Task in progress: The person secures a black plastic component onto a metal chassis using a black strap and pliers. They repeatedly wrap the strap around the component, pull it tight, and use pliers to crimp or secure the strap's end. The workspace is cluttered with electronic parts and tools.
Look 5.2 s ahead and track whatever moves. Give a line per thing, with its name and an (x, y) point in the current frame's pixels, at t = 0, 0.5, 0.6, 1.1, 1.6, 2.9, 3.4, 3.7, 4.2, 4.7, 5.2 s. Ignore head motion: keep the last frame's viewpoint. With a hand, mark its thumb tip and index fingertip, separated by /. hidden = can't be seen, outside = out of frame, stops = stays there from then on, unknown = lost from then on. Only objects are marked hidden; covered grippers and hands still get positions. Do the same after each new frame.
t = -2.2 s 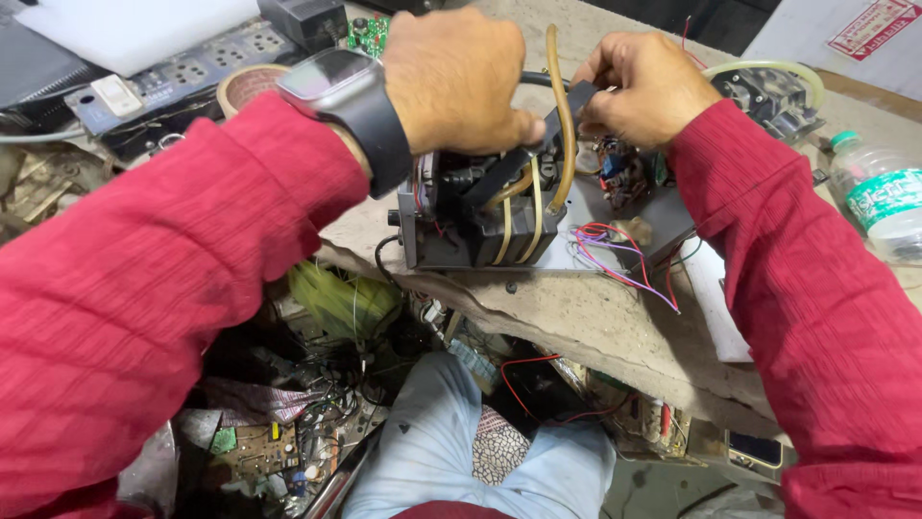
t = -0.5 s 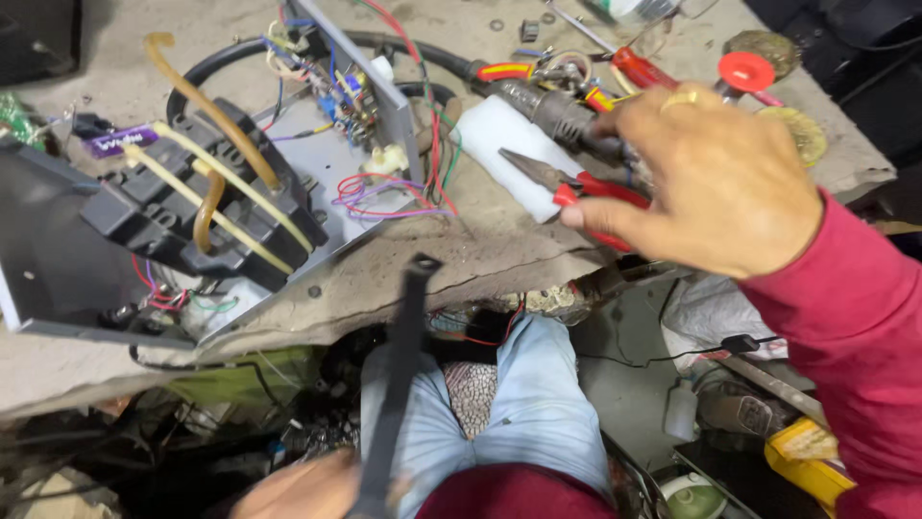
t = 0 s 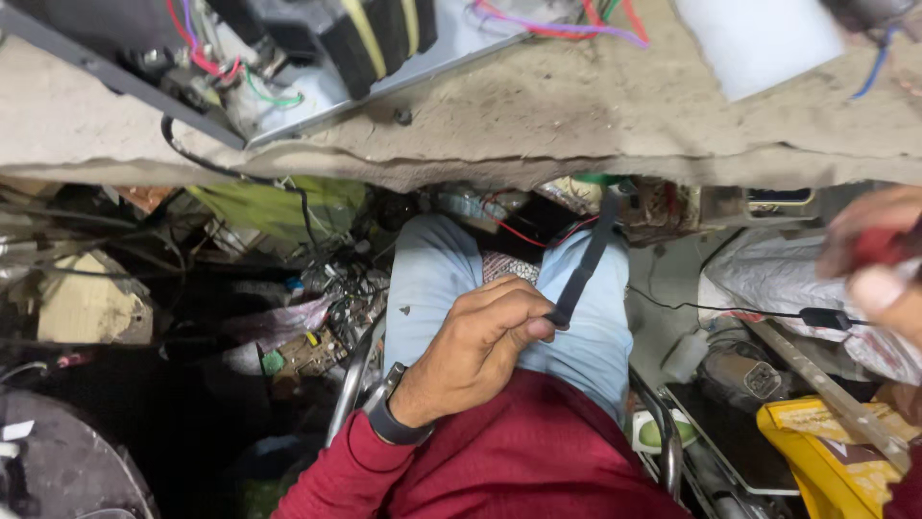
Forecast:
black metal strap: (568, 303) (548, 317) (555, 320) (560, 321) (572, 332) (589, 294) (585, 296) (585, 296) (585, 293) (583, 293) (589, 299)
red-handled needle-nose pliers: (879, 247) (586, 365) (592, 364) (602, 378) (596, 374) (598, 326) (599, 325) (593, 327) (594, 328) (589, 327) (586, 330)
left hand: (544, 327)/(547, 323) (530, 329)/(530, 330) (529, 334)/(532, 334) (550, 332)/(547, 337) (556, 351)/(550, 350) (553, 311)/(553, 312) (557, 309)/(558, 309) (556, 310)/(550, 314) (553, 309)/(554, 309) (554, 307)/(550, 310) (563, 311)/(549, 314)
right hand: (841, 280)/(825, 227) (582, 385)/(570, 380) (585, 386)/(572, 383) (594, 404)/(577, 391) (587, 402)/(585, 402) (581, 367)/(572, 314) (582, 332)/(599, 325) (589, 340)/(600, 322) (570, 333)/(591, 326) (569, 326)/(579, 313) (560, 327)/(573, 319)

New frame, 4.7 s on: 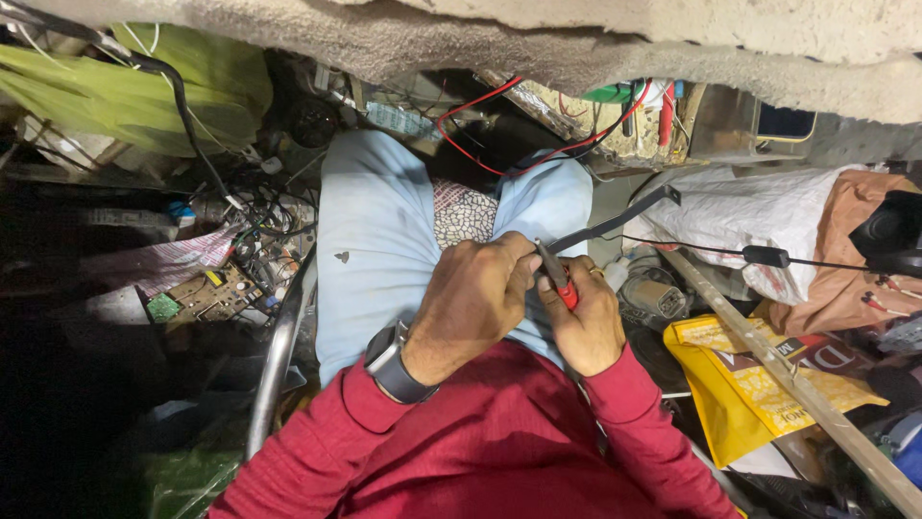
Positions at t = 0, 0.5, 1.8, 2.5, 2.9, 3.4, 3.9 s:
black metal strap: (568, 242) (575, 249) (573, 289) (536, 280) (524, 272) (517, 299) (518, 279)
red-handled needle-nose pliers: (562, 284) (559, 288) (544, 352) (521, 339) (551, 315) (556, 306) (550, 307)
left hand: (535, 261)/(528, 266) (545, 265)/(528, 270) (553, 342)/(549, 307) (539, 305)/(503, 311) (493, 278)/(464, 303) (492, 300)/(457, 323) (504, 287)/(486, 294)
right hand: (542, 284)/(550, 269) (530, 287)/(545, 276) (520, 395)/(536, 380) (520, 373)/(508, 357) (551, 362)/(525, 346) (551, 348)/(545, 348) (532, 334)/(528, 323)

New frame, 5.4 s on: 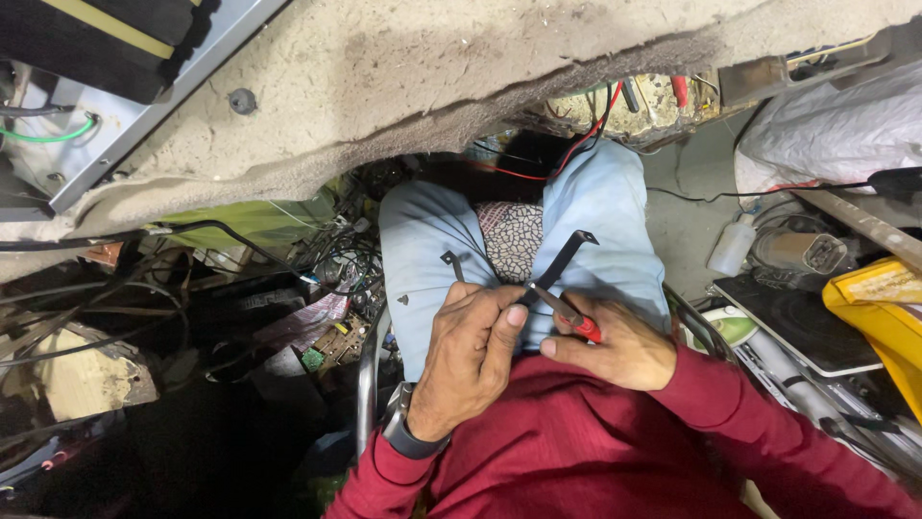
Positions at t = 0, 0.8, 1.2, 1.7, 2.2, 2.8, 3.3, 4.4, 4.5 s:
black metal strap: (539, 287) (533, 292) (536, 290) (540, 289) (532, 301) (515, 300) (512, 316) (510, 287) (511, 288)
red-handled needle-nose pliers: (576, 319) (573, 319) (580, 315) (576, 318) (571, 335) (573, 326) (569, 327) (558, 334) (559, 337)
left hand: (520, 308)/(524, 291) (521, 314)/(521, 303) (522, 308)/(520, 305) (521, 307)/(526, 292) (522, 324)/(527, 304) (496, 317)/(503, 296) (489, 332)/(500, 325) (496, 341)/(511, 325) (505, 344)/(514, 331)
right hand: (549, 347)/(573, 332) (552, 338)/(552, 313) (549, 342)/(561, 307) (557, 345)/(562, 323) (570, 378)/(571, 361) (573, 386)/(564, 368) (565, 368)/(561, 366) (538, 387)/(574, 363) (537, 384)/(575, 360)

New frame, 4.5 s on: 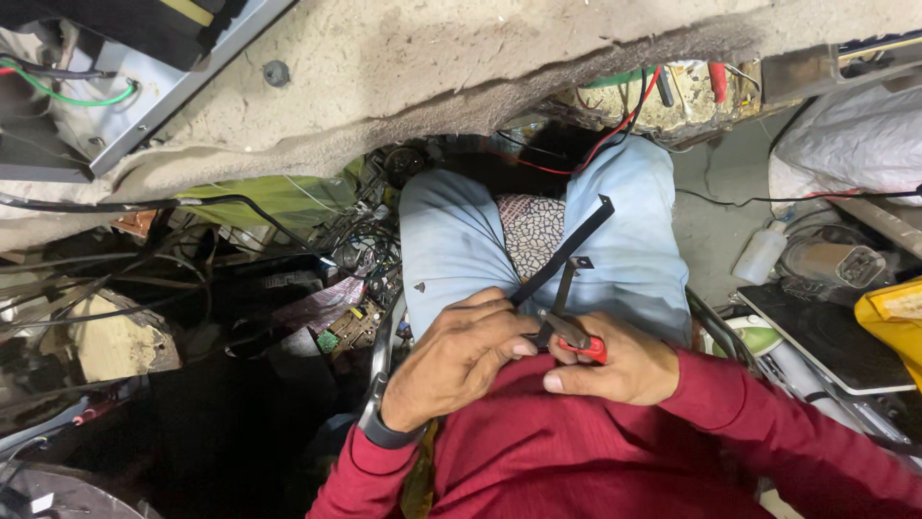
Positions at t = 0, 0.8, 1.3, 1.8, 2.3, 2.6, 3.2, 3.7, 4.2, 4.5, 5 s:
black metal strap: (532, 285) (523, 286) (519, 250) (534, 267) (544, 258) (486, 235) (460, 236) (445, 288) (256, 172) outside outside
red-handled needle-nose pliers: (576, 337) (551, 298) (546, 266) (555, 280) (551, 287) (576, 293) (585, 291) outside outside stops
left hand: (523, 341)/(532, 328) (510, 322)/(521, 296) (526, 279)/(513, 248) (518, 301)/(512, 301) (531, 306)/(512, 315) (474, 257)/(468, 275) (434, 245)/(449, 264) (437, 317)/(397, 324) unknown
right hand: (552, 383)/(591, 361) (539, 292)/(537, 284) (531, 279)/(535, 268) (527, 306)/(548, 298) (529, 312)/(538, 297) (573, 340)/(545, 308) (572, 322)/(564, 295) outside (355, 199)/(309, 86) (226, 13)/outside outside

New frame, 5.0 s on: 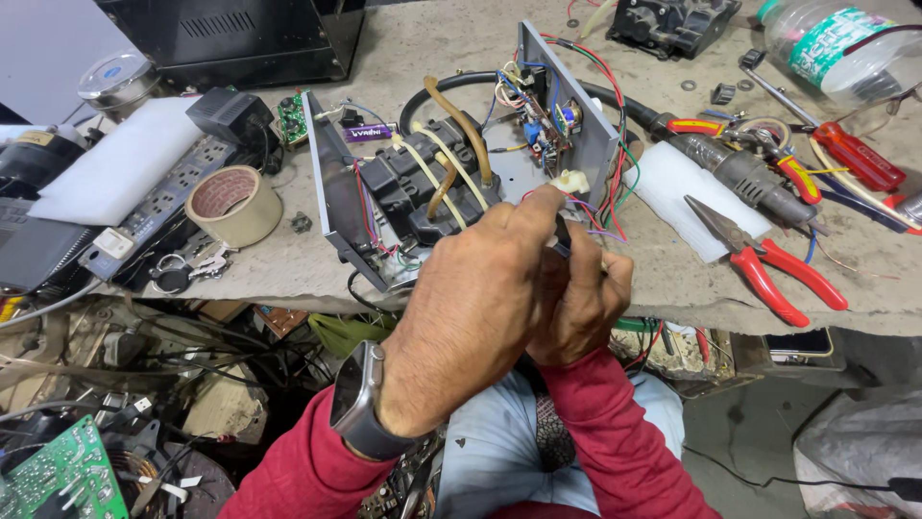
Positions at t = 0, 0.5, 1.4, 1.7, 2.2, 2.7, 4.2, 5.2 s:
black metal strap: (562, 235) (534, 105) (362, 17) (415, 50) (482, 129) (493, 132) (438, 147) (429, 168)
left hand: (541, 269)/(547, 194) (506, 113)/(519, 53) (342, 77)/(332, 66) (397, 103)/(387, 104) (433, 152)/(423, 130) (407, 172)/(438, 128) (368, 162)/(379, 151) (341, 178)/(344, 190)
right hand: (533, 255)/(565, 216) (516, 137)/(528, 120) (471, 130)/(492, 94) (481, 135)/(502, 119) (510, 126)/(514, 118) (502, 165)/(512, 113) (504, 129)/(493, 97) (473, 166)/(455, 87)

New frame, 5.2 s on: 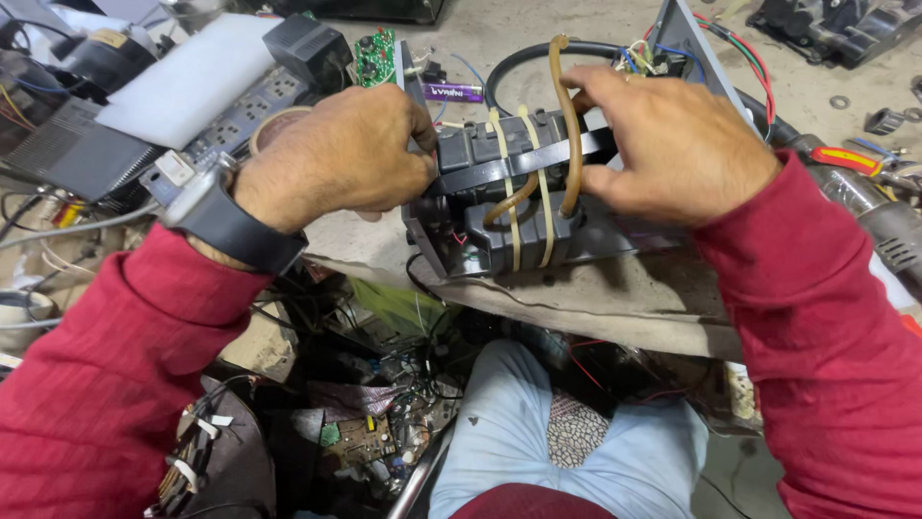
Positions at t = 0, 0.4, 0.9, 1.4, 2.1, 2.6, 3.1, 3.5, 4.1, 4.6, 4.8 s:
black metal strap: (519, 163) (521, 160) (513, 153) (507, 143) (517, 150) (510, 144) (483, 155) (488, 141) (504, 128) (503, 126) (496, 130)
metal chassis with black pump assembly: (547, 187) (547, 187) (547, 187) (547, 187) (547, 187) (537, 187) (534, 187) (537, 181) (534, 189) (528, 194) (526, 186)
left hand: (416, 160)/(415, 170) (407, 182)/(393, 201) (397, 186)/(380, 189) (414, 150)/(387, 173) (432, 162)/(413, 168) (424, 152)/(414, 167) (416, 149)/(401, 172) (413, 143)/(392, 182) (439, 149)/(404, 185) (443, 159)/(415, 182) (438, 151)/(404, 188)
right hand: (571, 168)/(572, 68) (574, 169)/(564, 67) (570, 171)/(560, 81) (578, 176)/(560, 100) (576, 183)/(558, 111) (574, 187)/(549, 108) (548, 243)/(523, 34) (574, 176)/(502, 36) (590, 105)/(581, 85) (587, 96)/(568, 84) (588, 110)/(571, 79)

